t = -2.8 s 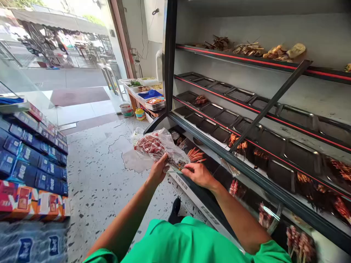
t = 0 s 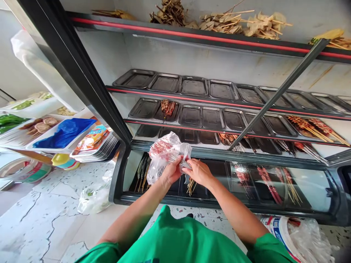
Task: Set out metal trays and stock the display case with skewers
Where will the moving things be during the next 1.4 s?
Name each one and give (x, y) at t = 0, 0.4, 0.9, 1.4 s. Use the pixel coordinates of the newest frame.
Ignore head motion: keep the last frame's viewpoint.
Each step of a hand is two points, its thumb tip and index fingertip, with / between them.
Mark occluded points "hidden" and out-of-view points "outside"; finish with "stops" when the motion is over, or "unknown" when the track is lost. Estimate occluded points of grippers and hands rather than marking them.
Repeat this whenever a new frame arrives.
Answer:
clear plastic bag: (166, 155) (165, 151) (161, 152) (159, 148)
bunch of red meat skewers: (165, 150) (165, 146) (164, 144) (160, 138)
left hand: (183, 156)/(184, 157) (183, 156)/(184, 155) (178, 153)/(179, 153) (175, 148)/(174, 150)
right hand: (183, 166)/(186, 166) (185, 156)/(186, 160) unknown

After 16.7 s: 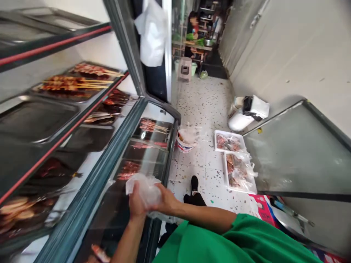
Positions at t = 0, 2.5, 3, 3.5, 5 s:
clear plastic bag: (235, 143) hidden (238, 133) (236, 115) (259, 52)
bunch of pale meat on metal skewers: (235, 144) hidden (237, 133) (235, 116) (240, 62)

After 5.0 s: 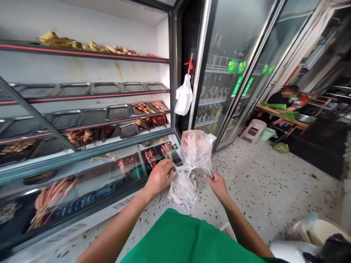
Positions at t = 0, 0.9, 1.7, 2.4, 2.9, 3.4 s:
clear plastic bag: (196, 150) (158, 156) (150, 159) (153, 154) (148, 153) (140, 157)
bunch of pale meat on metal skewers: (195, 148) (158, 154) (149, 158) (156, 153) (150, 154) (151, 150)
left hand: (172, 172)/(175, 171) (155, 179)/(153, 180) (136, 178)/(138, 178) (135, 176)/(135, 172) (143, 164)/(141, 158) (96, 188)/(99, 181)
right hand: (205, 175)/(212, 182) (172, 172)/(177, 176) (166, 174)/(169, 177) (165, 171)/(168, 175) (160, 174)/(164, 176) (162, 167)/(167, 170)

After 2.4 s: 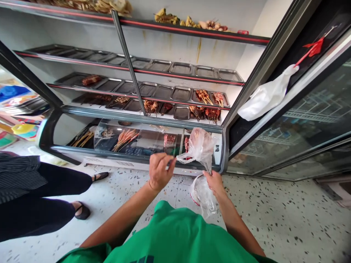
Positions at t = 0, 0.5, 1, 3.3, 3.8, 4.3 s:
clear plastic bag: (200, 148) (195, 144) (188, 144) (207, 142) (202, 143) (173, 137)
bunch of pale meat on metal skewers: (201, 146) (196, 144) (199, 142) hidden hidden (213, 150)
curved sliding glass lid: (178, 145) (178, 145) (178, 145) (171, 143) (173, 146) (157, 136)
left hand: (180, 165)/(181, 161) (187, 153)/(188, 146) (149, 154)/(152, 149) (218, 149)/(219, 149) (212, 151)/(213, 151) (186, 142)/(186, 146)

